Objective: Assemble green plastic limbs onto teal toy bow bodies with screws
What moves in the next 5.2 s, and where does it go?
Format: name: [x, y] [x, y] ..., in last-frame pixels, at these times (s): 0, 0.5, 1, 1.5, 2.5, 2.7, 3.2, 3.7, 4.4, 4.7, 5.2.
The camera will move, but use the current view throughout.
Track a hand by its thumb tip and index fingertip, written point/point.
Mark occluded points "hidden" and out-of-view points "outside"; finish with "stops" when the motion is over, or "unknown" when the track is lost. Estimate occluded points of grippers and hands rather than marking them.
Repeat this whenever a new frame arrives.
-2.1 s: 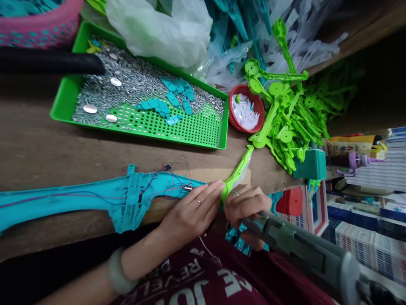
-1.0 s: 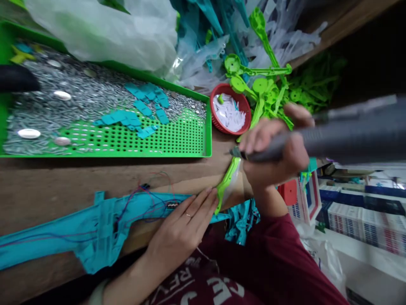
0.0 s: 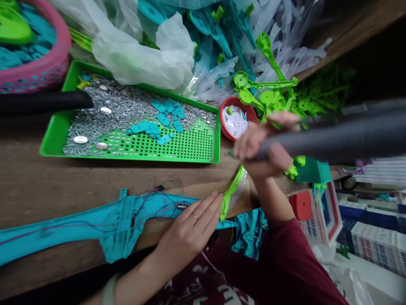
gray electric screwdriver: [330, 140] [248, 76] [352, 139] [310, 146] hidden hidden hidden hidden hidden hidden hidden
teal toy bow body with wires and green limb: [125, 222] [126, 223] [119, 223] [124, 219] [113, 244] [128, 227] [99, 253] [112, 243] [112, 246] [102, 253] [122, 234]
left hand: [211, 223]/[224, 207] [210, 223]/[223, 207] [202, 229]/[220, 214] [203, 228]/[221, 213] [96, 250]/[109, 234] [148, 210]/[145, 188] [106, 224]/[125, 210] [138, 205]/[154, 188] [103, 248]/[101, 249] [109, 225]/[120, 221] [127, 221]/[130, 211]
right hand: [263, 148]/[251, 120] [211, 93]/[214, 87] [300, 136]/[304, 126] [276, 146]/[280, 142] [185, 193]/[163, 192] [163, 185]/[166, 188] [146, 223]/[135, 220] [177, 210]/[170, 214] [137, 213]/[132, 216] [138, 221]/[133, 220] [142, 221]/[133, 223]

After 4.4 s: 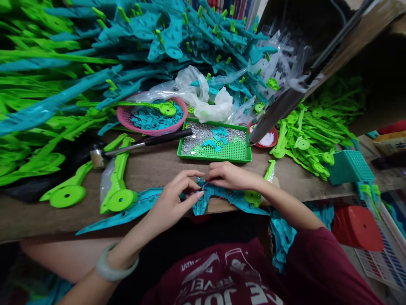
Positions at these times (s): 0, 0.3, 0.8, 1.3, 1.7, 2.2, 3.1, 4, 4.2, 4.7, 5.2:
left hand: [201, 190]/[198, 194] [203, 180]/[204, 183] [205, 187]/[205, 182] [206, 200]/[210, 191] [207, 198]/[209, 191] [181, 199]/[184, 191] [204, 195]/[206, 186] [209, 192]/[212, 187] [208, 196]/[212, 190] [208, 199]/[214, 191] [209, 198]/[215, 194]
right hand: [209, 183]/[206, 186] [213, 182]/[210, 183] [213, 184]/[209, 187] [212, 179]/[215, 181] [215, 186]/[216, 189] [212, 184]/[212, 186] [217, 180]/[215, 182] [215, 181]/[215, 186] [213, 182]/[215, 187] [212, 182]/[213, 186] [218, 198]/[208, 182]

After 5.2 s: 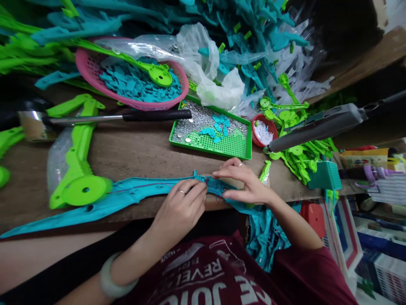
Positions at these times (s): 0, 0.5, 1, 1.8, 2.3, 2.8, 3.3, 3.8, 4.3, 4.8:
left hand: [205, 196]/[211, 192] [207, 194]/[207, 194] [210, 190]/[204, 194] [209, 187]/[203, 191] [211, 195]/[211, 194] [210, 194]/[214, 190] [209, 191]/[210, 191] [208, 190]/[211, 188] [211, 191]/[212, 188] [211, 191]/[216, 188]
right hand: [218, 199]/[209, 179] [232, 186]/[228, 187] [230, 193]/[226, 194] [218, 190]/[216, 193] [219, 183]/[219, 187] [218, 184]/[215, 187] [219, 192]/[213, 190] [219, 192]/[214, 187] [222, 193]/[217, 186] [217, 204]/[216, 191]

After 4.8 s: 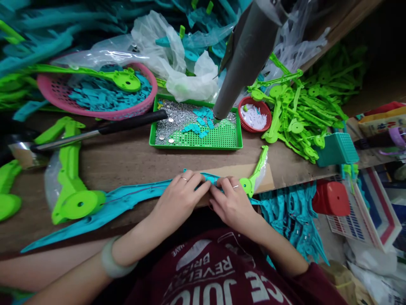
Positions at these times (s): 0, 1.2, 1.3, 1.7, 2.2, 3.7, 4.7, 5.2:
left hand: [203, 188]/[209, 184] [200, 199]/[206, 192] [200, 198]/[208, 190] [207, 196]/[209, 191] [207, 197]/[209, 194] [223, 199]/[225, 194] stops
right hand: [211, 199]/[210, 187] [228, 199]/[225, 192] [229, 197]/[226, 196] [235, 197]/[232, 199] [234, 200]/[228, 195] [231, 190]/[230, 194] [231, 190]/[234, 193] [230, 183]/[226, 187]

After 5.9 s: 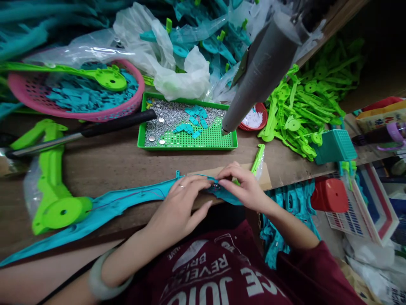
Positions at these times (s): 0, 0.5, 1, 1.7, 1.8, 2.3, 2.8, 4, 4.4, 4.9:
left hand: [208, 198]/[212, 189] [209, 179]/[206, 183] [211, 179]/[208, 180] [209, 184]/[210, 184] [205, 190]/[208, 187] [200, 198]/[208, 192] [201, 199]/[206, 191] [197, 200]/[205, 195] [197, 199]/[203, 194] [199, 198]/[202, 198]
right hand: [220, 181]/[218, 183] [228, 185]/[222, 186] [228, 189]/[223, 189] [226, 182]/[224, 186] [225, 181]/[224, 186] [221, 177]/[221, 180] [205, 180]/[210, 184] [206, 180]/[207, 184] [207, 181]/[207, 185] [208, 187]/[202, 188]

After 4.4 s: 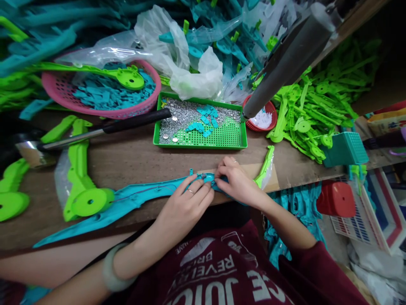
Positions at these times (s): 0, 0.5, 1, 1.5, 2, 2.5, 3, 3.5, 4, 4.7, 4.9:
left hand: [207, 196]/[212, 192] [209, 195]/[211, 196] [207, 194]/[211, 195] [206, 195]/[212, 192] [212, 195]/[214, 188] [222, 195]/[215, 194] [222, 196]/[226, 189] [222, 195]/[227, 188] [226, 198]/[227, 191] stops
right hand: [216, 179]/[216, 183] [218, 185]/[211, 186] [218, 191]/[208, 191] [226, 186]/[222, 178] [231, 184]/[225, 179] [238, 193]/[235, 191] [239, 193]/[235, 197] [241, 189]/[236, 190] [242, 189]/[234, 187] [239, 195]/[233, 195] [239, 194]/[232, 193]

